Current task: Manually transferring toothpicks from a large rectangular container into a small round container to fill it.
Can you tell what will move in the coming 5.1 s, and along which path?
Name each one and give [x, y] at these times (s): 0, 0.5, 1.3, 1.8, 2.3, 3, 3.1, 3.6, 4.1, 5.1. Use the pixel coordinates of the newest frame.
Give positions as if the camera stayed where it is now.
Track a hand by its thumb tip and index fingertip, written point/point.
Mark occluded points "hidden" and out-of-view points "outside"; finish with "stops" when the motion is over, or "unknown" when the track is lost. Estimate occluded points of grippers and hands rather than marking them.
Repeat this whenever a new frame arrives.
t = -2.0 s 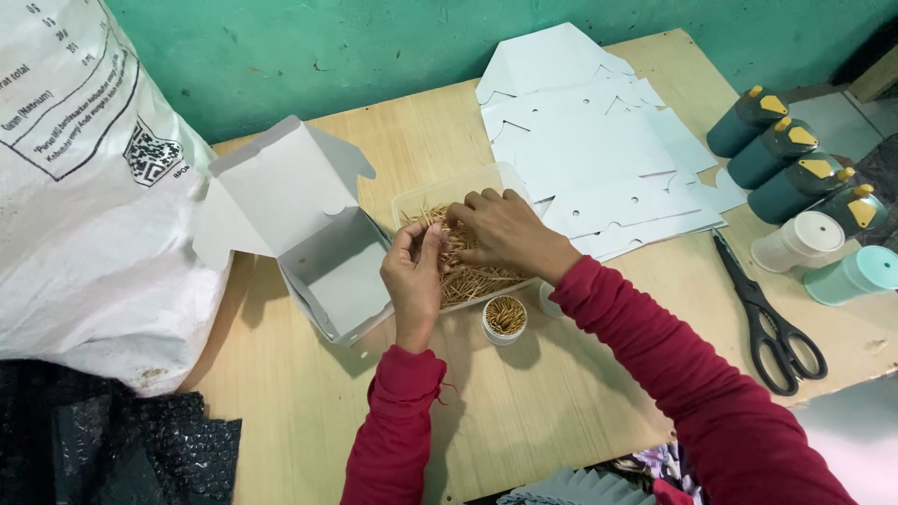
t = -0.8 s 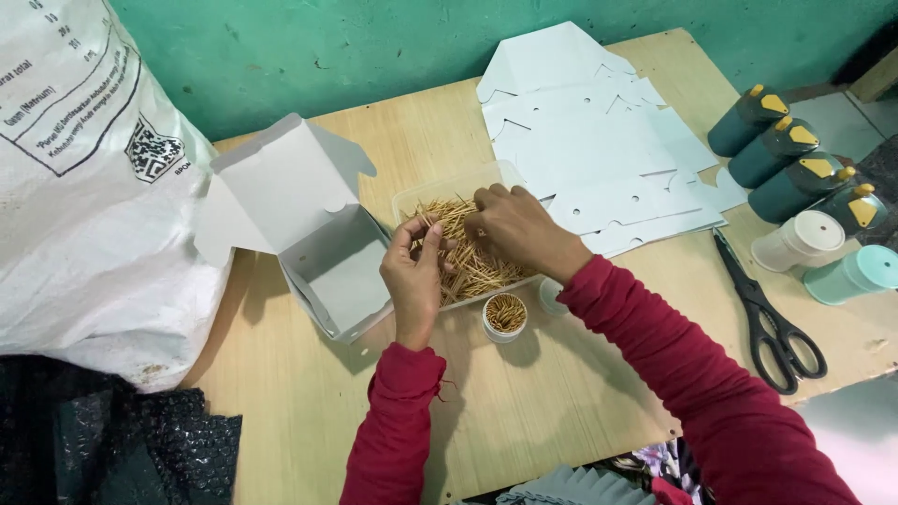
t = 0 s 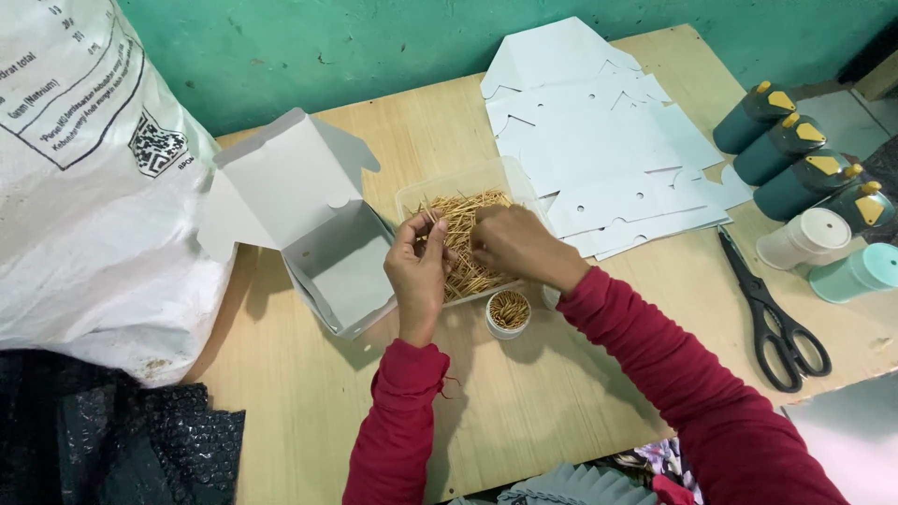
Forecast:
small bunch of toothpicks: [435, 217] [458, 226] [454, 220] [472, 221] [454, 216] [450, 214] [451, 213] [501, 236] [511, 292] [508, 304]
left hand: [440, 227]/[438, 218] [463, 233]/[459, 220] [455, 226]/[455, 218] [469, 238]/[473, 231] [455, 229]/[465, 220] [451, 226]/[462, 217] [453, 226]/[462, 216] [502, 250]/[509, 239] [512, 302]/[517, 290] [515, 312]/[505, 296]
right hand: [474, 254]/[477, 254] [456, 211]/[452, 209] [513, 223]/[515, 225] [484, 208]/[484, 202] [501, 251]/[500, 253] [492, 229]/[494, 224] [493, 205]/[492, 205] [514, 224]/[501, 228] [519, 285]/[513, 277] [511, 325]/[504, 281]

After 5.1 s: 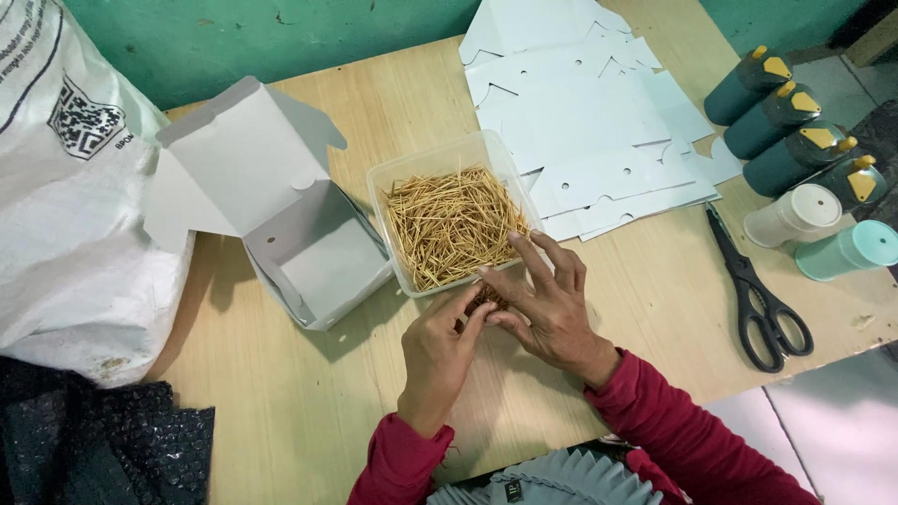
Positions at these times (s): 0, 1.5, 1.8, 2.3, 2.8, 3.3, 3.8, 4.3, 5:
small bunch of toothpicks: hidden hidden hidden hidden hidden [453, 260] [408, 258] [401, 261] [383, 260]
left hand: [492, 304]/[481, 287] [444, 288]/[437, 274] [412, 275]/[414, 265] [411, 276]/[415, 264] [424, 279]/[422, 262] [463, 267]/[455, 250] [412, 270]/[420, 258] [407, 272]/[410, 257] [391, 271]/[398, 263]
right hand: [487, 319]/[479, 273] [494, 283]/[499, 275] [427, 265]/[447, 258] [480, 218]/[487, 222] [462, 219]/[472, 220] [457, 239]/[465, 226] [449, 165]/[456, 165] [464, 178]/[468, 175] [387, 175]/[397, 175]

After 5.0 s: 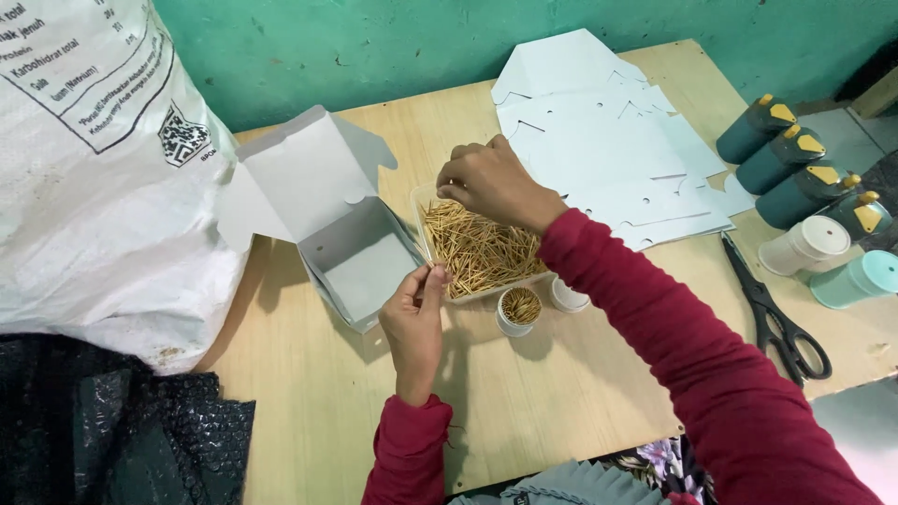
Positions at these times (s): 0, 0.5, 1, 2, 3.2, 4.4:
small bunch of toothpicks: [431, 261] [411, 257] [433, 251] [425, 255] [422, 256] [430, 257]
left hand: [439, 270]/[443, 265] [425, 266]/[425, 258] [436, 267]/[435, 258] [432, 265]/[441, 264] [430, 264]/[437, 259] [440, 264]/[445, 258]
right hand: [438, 188]/[445, 189] [450, 189]/[454, 186] [433, 236]/[434, 236] [508, 229]/[505, 226] [471, 241]/[492, 241] [467, 233]/[473, 235]

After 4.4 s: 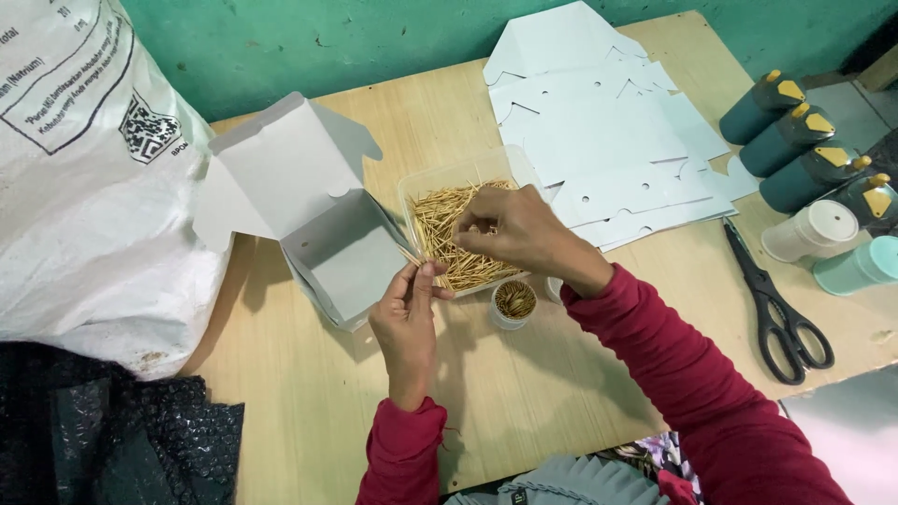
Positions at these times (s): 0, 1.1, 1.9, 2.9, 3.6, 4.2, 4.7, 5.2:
small bunch of toothpicks: [415, 258] [425, 257] [459, 271] [445, 269] [431, 267] [433, 267] [457, 267] [446, 269]
left hand: [426, 266]/[432, 258] [430, 269]/[431, 257] [458, 274]/[471, 275] [452, 283]/[459, 278] [440, 281]/[448, 277] [442, 280]/[450, 277] [456, 280]/[455, 266] [453, 284]/[460, 271]
right hand: [454, 233]/[461, 234] [500, 230]/[505, 227] [481, 237]/[474, 245] [503, 203]/[504, 204] [477, 218]/[481, 218] [481, 224]/[496, 221] [484, 270]/[492, 266] [470, 259]/[462, 264]

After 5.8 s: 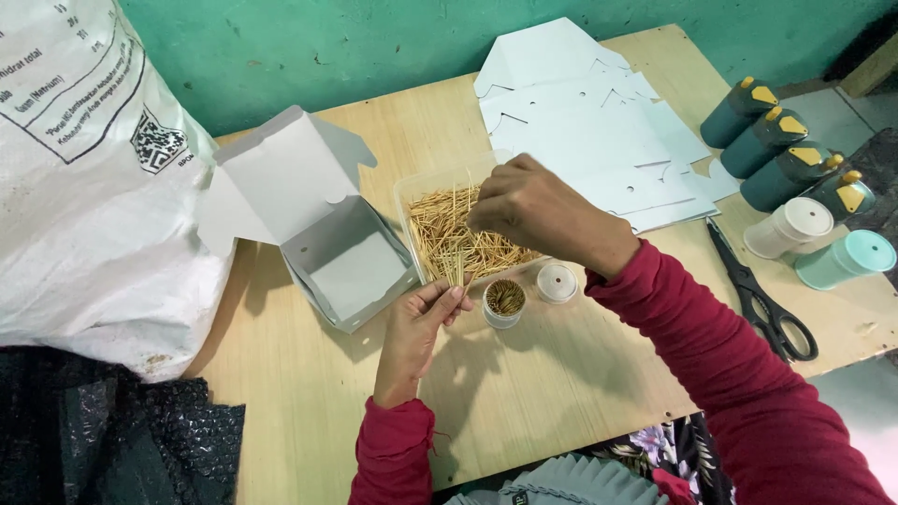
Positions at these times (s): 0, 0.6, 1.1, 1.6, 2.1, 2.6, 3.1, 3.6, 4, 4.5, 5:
small round white toothpick container: [504, 302] [504, 302] [504, 302] [504, 302] [507, 302] [512, 351] [514, 362] [516, 362] [515, 362] [514, 357] [510, 357]
small bunch of toothpicks: [453, 271] [492, 282] [505, 285] [504, 290] hidden hidden hidden hidden hidden hidden hidden
left hand: [458, 289]/[466, 284] [494, 292]/[504, 281] [501, 289]/[506, 288] [503, 304]/[494, 277] [538, 326]/[499, 280] [536, 370]/[505, 331] [529, 378]/[501, 338] [534, 378]/[501, 336] [534, 379]/[500, 335] [534, 404]/[490, 329] [411, 253]/[422, 238]
right hand: [476, 231]/[465, 227] [490, 266]/[482, 259] [507, 273]/[496, 266] [513, 278]/[498, 250] [516, 332]/[500, 275] [537, 381]/[520, 322] [531, 415]/[512, 360] [540, 396]/[525, 332] [527, 383]/[509, 327] [533, 327]/[519, 307] [456, 253]/[460, 257]

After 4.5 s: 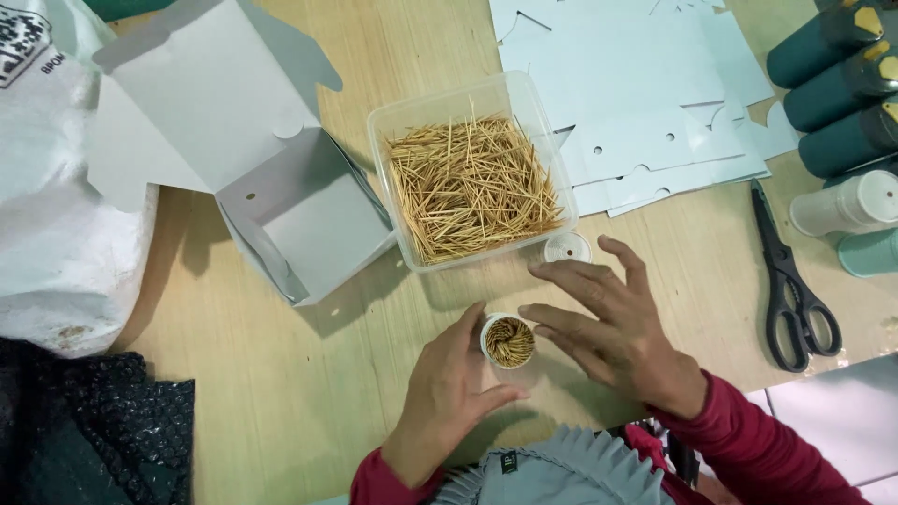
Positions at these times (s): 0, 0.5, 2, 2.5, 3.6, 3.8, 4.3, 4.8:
small bunch of toothpicks: hidden hidden [380, 181] [404, 191] [383, 184] [380, 182] [380, 188] [394, 190]
left hand: [526, 398]/[480, 307] [386, 220]/[401, 199] [384, 195]/[390, 179] [412, 199]/[417, 181] [384, 197]/[383, 186] [381, 199]/[380, 186] [384, 202]/[383, 192] [396, 205]/[397, 195]
right hand: [538, 326]/[524, 306] [444, 208]/[448, 213] [470, 177]/[470, 171] [407, 187]/[406, 177] [440, 155]/[451, 163] [450, 166]/[455, 168] [438, 194]/[459, 194] [491, 189]/[497, 192]

